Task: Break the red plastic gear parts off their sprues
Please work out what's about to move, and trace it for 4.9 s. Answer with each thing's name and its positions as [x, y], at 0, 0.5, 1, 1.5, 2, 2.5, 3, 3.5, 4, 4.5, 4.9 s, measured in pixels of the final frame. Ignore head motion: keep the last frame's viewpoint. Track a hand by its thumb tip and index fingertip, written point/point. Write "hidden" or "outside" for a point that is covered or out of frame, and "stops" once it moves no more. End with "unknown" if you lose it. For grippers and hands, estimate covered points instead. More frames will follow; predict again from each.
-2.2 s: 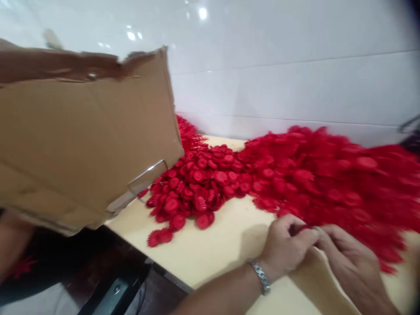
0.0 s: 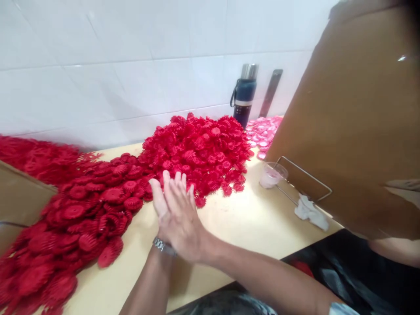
small stack of red gear-shaped pieces: hidden hidden [192, 210] [184, 213] [187, 209] [190, 202] [185, 200] [189, 204] [180, 201] [183, 200] [182, 205]
left hand: [160, 184]/[174, 170] [166, 180]/[188, 166] [190, 191]/[193, 181] [175, 199]/[183, 198] [184, 200]/[185, 197] [190, 196]/[192, 196] [188, 200]/[190, 189] [193, 202]/[194, 190] [184, 199]/[186, 193] [189, 198]/[188, 203] [188, 203]/[187, 196]
right hand: [161, 198]/[168, 170] [179, 175]/[185, 161] [183, 167]/[182, 155] [183, 222]/[181, 208] [184, 204]/[177, 207] [190, 198]/[182, 197] [189, 200]/[186, 201] [193, 196]/[194, 202] [205, 176]/[205, 182] [187, 190]/[192, 200] [213, 172]/[208, 172]

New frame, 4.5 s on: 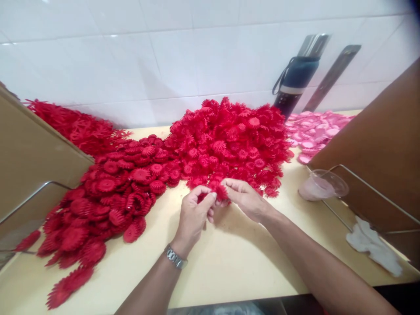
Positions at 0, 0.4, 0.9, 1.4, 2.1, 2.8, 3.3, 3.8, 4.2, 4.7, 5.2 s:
small stack of red gear-shaped pieces: [211, 194] [209, 199] [213, 205] [216, 201] [214, 199] [215, 198] [215, 202] [214, 200] [214, 204] [211, 200] [213, 205]
left hand: [218, 194]/[216, 199] [215, 199]/[214, 191] [219, 197]/[218, 202] [217, 192]/[221, 202] [212, 190]/[217, 196] [220, 198]/[221, 195] [216, 196]/[213, 201] [214, 196]/[212, 196] [216, 198]/[214, 200] [213, 192]/[210, 199] [214, 193]/[212, 206]
right hand: [219, 186]/[221, 197] [247, 169]/[241, 167] [241, 172]/[236, 173] [214, 204]/[215, 202] [219, 195]/[212, 189] [220, 194]/[217, 193] [218, 196]/[222, 202] [219, 192]/[224, 199] [218, 197]/[222, 205] [216, 193]/[220, 199] [210, 206]/[217, 204]

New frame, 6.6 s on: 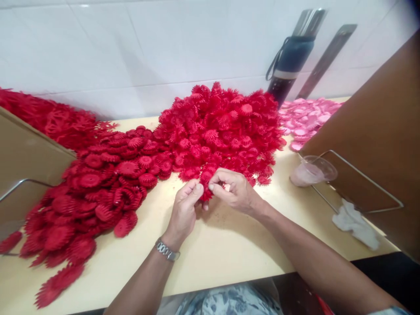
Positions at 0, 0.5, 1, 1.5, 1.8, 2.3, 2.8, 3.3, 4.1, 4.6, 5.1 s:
left hand: [205, 184]/[206, 194] [206, 184]/[205, 197] [207, 188]/[205, 195] [206, 188]/[204, 193] [206, 187]/[203, 189] [205, 187]/[204, 179] stops
right hand: [213, 186]/[214, 193] [209, 189]/[214, 194] [209, 185]/[212, 192] [210, 187]/[210, 192] [210, 186]/[217, 192] [207, 191]/[211, 197] [208, 193]/[215, 198] [211, 190]/[213, 195] [214, 192]/[213, 197] [207, 191]/[212, 191] [214, 184]/[213, 188]

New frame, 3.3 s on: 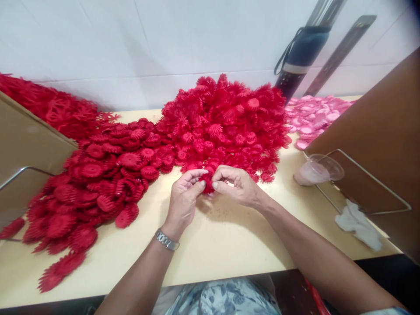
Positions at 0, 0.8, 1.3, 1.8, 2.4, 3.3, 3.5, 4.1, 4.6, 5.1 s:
small stack of red gear-shaped pieces: [207, 184] [208, 187] [209, 186] [209, 183] [208, 180] [216, 177] [211, 174] [210, 174] [210, 178] [202, 181]
left hand: [210, 182]/[207, 173] [210, 185]/[211, 175] [211, 184]/[209, 174] [208, 184]/[208, 174] [206, 182]/[204, 172] [211, 171]/[209, 172] [208, 171]/[205, 175] [204, 171]/[203, 174] [212, 175]/[209, 177] [204, 165]/[205, 177]
right hand: [214, 184]/[216, 190] [217, 187]/[216, 191] [210, 185]/[215, 186] [217, 179]/[215, 182] [219, 174]/[220, 178] [216, 171]/[219, 174] [208, 173]/[209, 173] [212, 172]/[222, 178] [211, 177]/[215, 182] [215, 173]/[213, 179]

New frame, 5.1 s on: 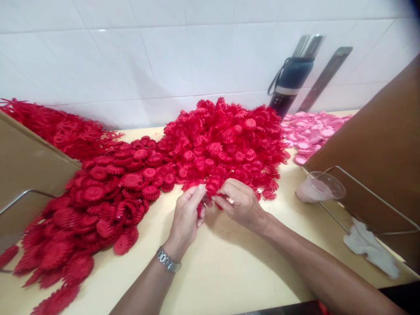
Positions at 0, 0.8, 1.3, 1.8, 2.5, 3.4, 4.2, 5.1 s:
small stack of red gear-shaped pieces: [205, 202] [212, 197] [216, 197] [214, 197] [210, 199] [214, 200] [210, 201] [212, 188]
left hand: [206, 187]/[208, 197] [211, 196]/[209, 189] [217, 198]/[215, 198] [210, 192]/[205, 204] [213, 196]/[209, 198] [210, 194]/[210, 200] [211, 191]/[204, 208] [207, 191]/[207, 187]
right hand: [217, 193]/[215, 200] [214, 194]/[216, 198] [216, 190]/[226, 200] [216, 190]/[218, 194] [212, 199]/[219, 201] [214, 193]/[219, 196] [211, 198]/[216, 195] [225, 179]/[224, 184]

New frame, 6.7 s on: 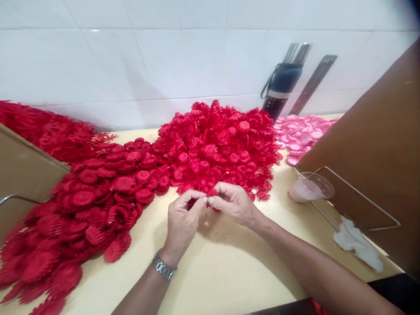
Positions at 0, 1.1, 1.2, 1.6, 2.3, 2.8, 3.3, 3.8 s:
left hand: [207, 198]/[207, 201] [205, 198]/[199, 196] [204, 198]/[196, 192] [205, 197]/[198, 191] [203, 198]/[202, 198] [202, 199]/[202, 202] [201, 200]/[200, 206] [204, 199]/[203, 203]
right hand: [208, 200]/[212, 203] [207, 204]/[218, 200] [211, 200]/[217, 201] [207, 201]/[211, 199] [210, 203]/[216, 205] [212, 206]/[216, 210] [211, 208]/[216, 211] [209, 201]/[214, 204]

